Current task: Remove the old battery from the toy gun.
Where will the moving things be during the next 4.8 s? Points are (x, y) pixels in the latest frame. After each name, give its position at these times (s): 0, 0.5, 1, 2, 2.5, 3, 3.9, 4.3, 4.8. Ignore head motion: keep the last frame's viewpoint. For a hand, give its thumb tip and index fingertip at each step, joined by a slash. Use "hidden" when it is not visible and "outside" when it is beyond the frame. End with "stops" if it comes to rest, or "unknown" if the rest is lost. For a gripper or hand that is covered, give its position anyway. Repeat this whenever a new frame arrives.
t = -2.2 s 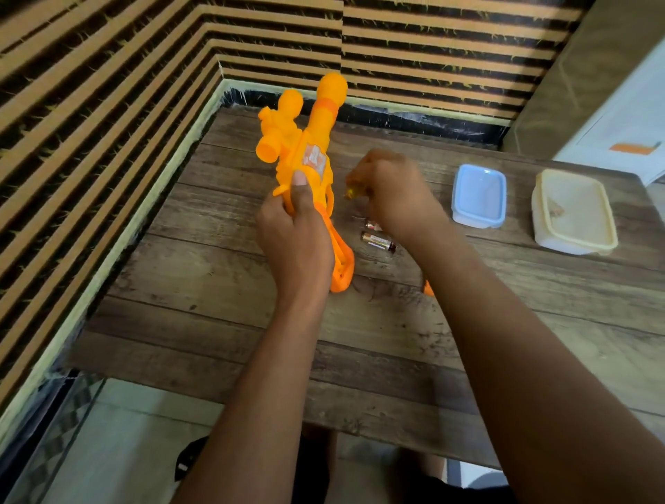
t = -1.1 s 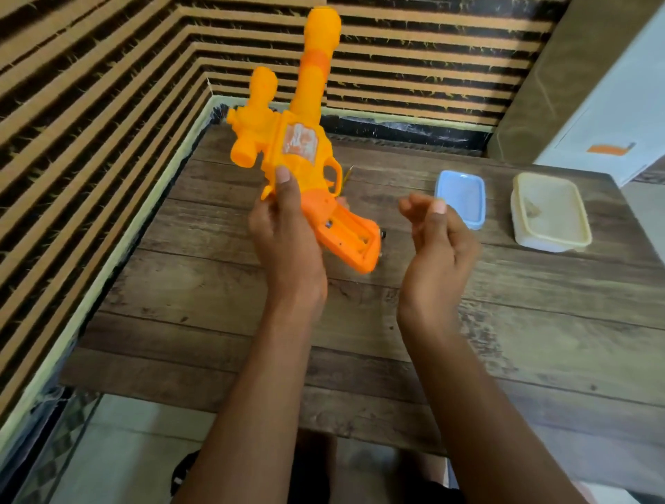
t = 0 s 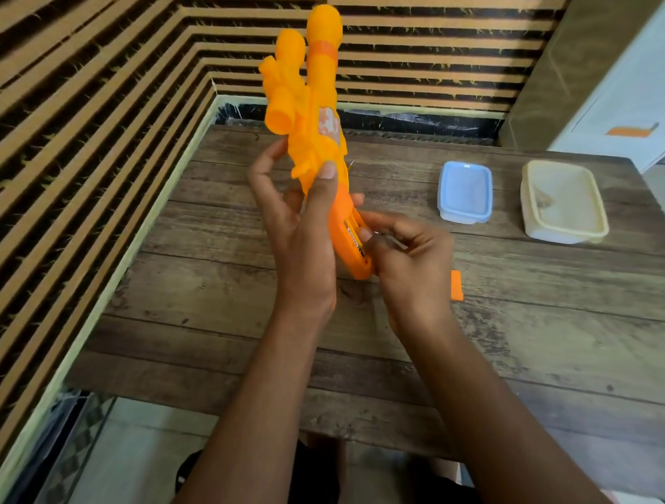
orange toy gun: (320, 148) (315, 150) (315, 153) (305, 153) (303, 154) (302, 152) (287, 150) (264, 176) (269, 206)
old AA battery: (355, 240) hidden hidden hidden hidden hidden (345, 244) (371, 241) (364, 250)
left hand: (325, 172)/(293, 147) (337, 168)/(295, 123) (368, 191)/(320, 129) (359, 182)/(307, 126) (355, 181)/(303, 124) (353, 178)/(297, 123) (307, 164)/(266, 135) (241, 187)/(240, 174) (242, 211)/(259, 204)
right hand: (365, 235)/(357, 214) (352, 243)/(335, 233) (342, 263)/(315, 244) (335, 283)/(314, 252) (332, 284)/(312, 267) (328, 279)/(310, 270) (344, 262)/(336, 250) (378, 254)/(367, 244) (376, 262)/(362, 245)

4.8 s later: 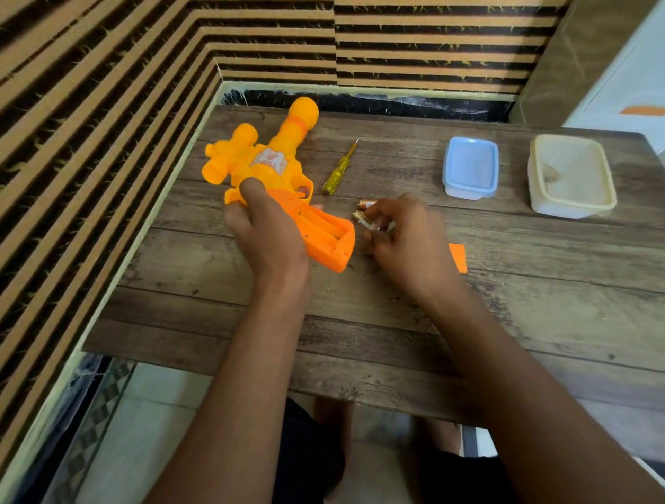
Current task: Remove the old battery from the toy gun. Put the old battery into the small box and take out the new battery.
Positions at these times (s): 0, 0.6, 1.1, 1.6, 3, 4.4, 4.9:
orange toy gun: (273, 179) (271, 207) stops
old AA battery: (367, 221) (358, 233) (360, 227) (372, 222) stops
small white box: (471, 174) (471, 174) (471, 174) (471, 174) (467, 187) (396, 163) (386, 158)
small blue lid: (471, 164) (471, 164) (471, 164) (471, 164) (468, 180) (409, 142) (393, 144)
left hand: (247, 182)/(264, 176) (269, 220)/(270, 244) (283, 208)/(238, 194) (387, 196)/(382, 183) (406, 180)/(402, 172) (396, 144)/(380, 136) (368, 129)/(377, 132)
right hand: (380, 235)/(366, 218) (366, 235)/(360, 221) (372, 237)/(365, 215) (439, 214)/(443, 177) (449, 197)/(471, 193) (444, 164)/(424, 163) (426, 191)/(418, 153)

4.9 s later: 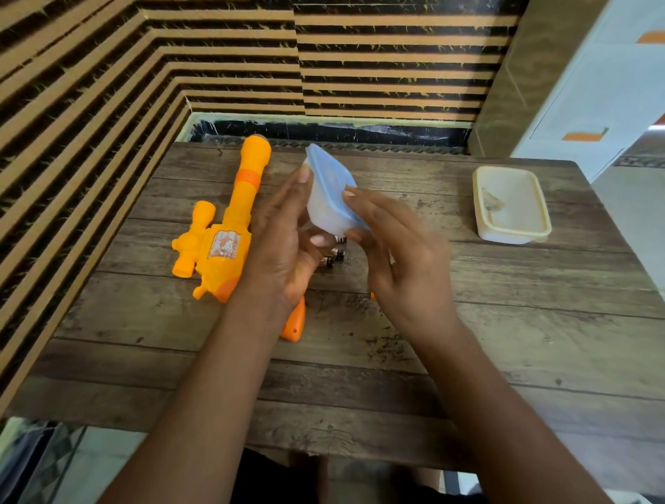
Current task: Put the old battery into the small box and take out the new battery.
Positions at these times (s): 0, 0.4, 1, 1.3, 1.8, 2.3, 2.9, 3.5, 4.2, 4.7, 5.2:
small white box: (330, 197) (327, 201) (350, 212) (393, 222) (411, 222) (412, 225) (421, 226) (421, 226) (405, 215) (412, 222) (406, 225)
small blue lid: (336, 185) (331, 186) (371, 190) (418, 188) (438, 187) (424, 188) (342, 208) stops
left hand: (308, 173)/(323, 172) (303, 176)/(324, 182) (328, 181)/(350, 190) (369, 213)/(386, 219) (395, 219)/(396, 245) (382, 218)/(390, 244) (335, 273)/(343, 246) (324, 265)/(330, 243) (356, 270)/(354, 238) (364, 267)/(357, 249) (372, 266)/(361, 243)
right hand: (370, 229)/(359, 194) (377, 229)/(356, 193) (411, 213)/(399, 194) (460, 207)/(448, 189) (478, 205)/(464, 192) (464, 204)/(454, 188) (362, 221)/(362, 221) (358, 249)/(348, 231) (397, 218)/(402, 205) (433, 237)/(428, 214) (429, 236)/(428, 207)

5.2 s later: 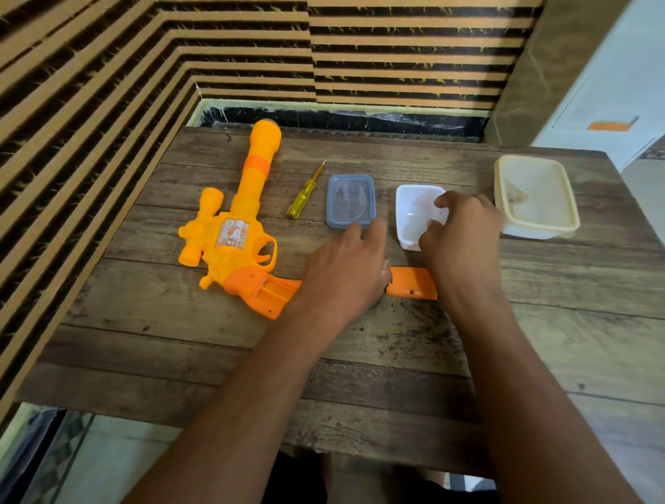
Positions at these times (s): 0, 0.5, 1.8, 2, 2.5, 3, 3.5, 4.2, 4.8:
small white box: (421, 216) (420, 218) (410, 214) (410, 214) (407, 215) (405, 215) (399, 215) (408, 217) (406, 217)
small blue lid: (351, 201) (351, 201) (351, 201) (351, 201) (351, 201) (351, 201) (350, 190) (353, 208) (392, 205)
left hand: (384, 258)/(373, 234) (370, 253)/(363, 226) (415, 216)/(416, 205) (409, 217)/(412, 205) (404, 220)/(416, 209) (401, 220)/(408, 205) (355, 210)/(366, 195) (374, 230)/(355, 228) (411, 225)/(376, 200)
right hand: (446, 228)/(445, 197) (447, 228)/(446, 199) (434, 220)/(429, 201) (436, 219)/(431, 200) (432, 218)/(428, 198) (429, 216)/(426, 198) (416, 212)/(421, 199) (436, 217)/(435, 199) (439, 186)/(427, 217)

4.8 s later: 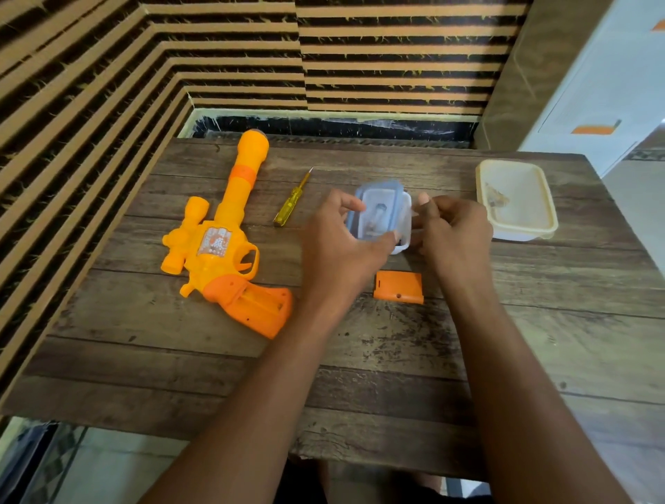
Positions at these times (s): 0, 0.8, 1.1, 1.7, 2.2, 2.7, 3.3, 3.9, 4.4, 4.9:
small white box: (391, 223) (375, 218) (381, 223) (389, 234) (409, 202) (403, 196) (412, 188) stops
small blue lid: (376, 212) (373, 213) (381, 219) (388, 229) (409, 196) (402, 190) (409, 182) stops
large white box: (515, 204) (515, 204) (515, 204) (515, 204) (515, 204) (515, 204) (518, 201) (398, 174) (371, 185) (365, 179)
large cream lid: (517, 196) (517, 196) (517, 196) (517, 196) (517, 196) (517, 196) (519, 193) (407, 155) (380, 162) (375, 163)
left hand: (395, 231)/(360, 208) (343, 185)/(364, 222) (340, 176)/(365, 207) (354, 181)/(376, 224) (379, 211)/(368, 196) (387, 227)/(377, 197) (378, 207)/(368, 185) (391, 184)/(396, 179) (373, 186)/(368, 170) (348, 173)/(358, 174)
right hand: (422, 193)/(412, 223) (399, 204)/(396, 210) (412, 189)/(402, 214) (421, 176)/(414, 225) (417, 197)/(433, 198) (429, 208)/(421, 191) (485, 221)/(502, 205) (443, 190)/(438, 172) (419, 199)/(409, 183) (415, 216)/(413, 191)

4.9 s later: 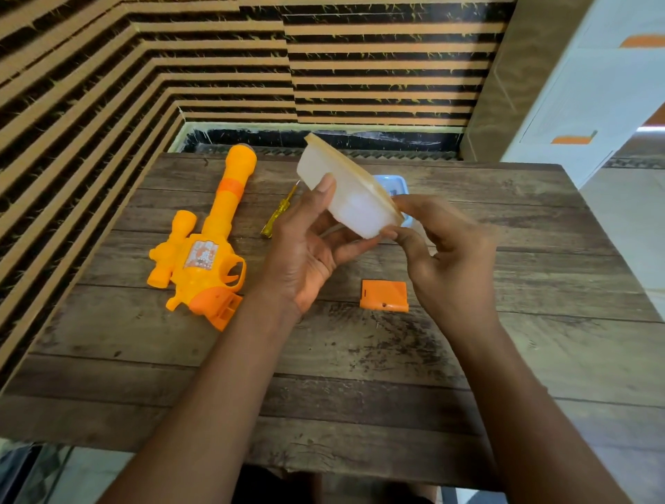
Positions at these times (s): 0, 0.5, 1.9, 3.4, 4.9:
large white box: (346, 192) (341, 197) (391, 217) (471, 270) (479, 295)
large cream lid: (355, 177) (349, 179) (447, 207) stops
bunch of new AA batteries: hidden hidden (393, 232) (533, 245) (349, 248)
left hand: (330, 186)/(342, 186) (328, 182)/(340, 183) (364, 196)/(398, 202) (456, 238)/(444, 246) (233, 258)/(207, 232)
right hand: (396, 227)/(393, 203) (414, 221)/(394, 190) (470, 210)/(466, 195) (537, 210)/(532, 204) (344, 212)/(348, 240)

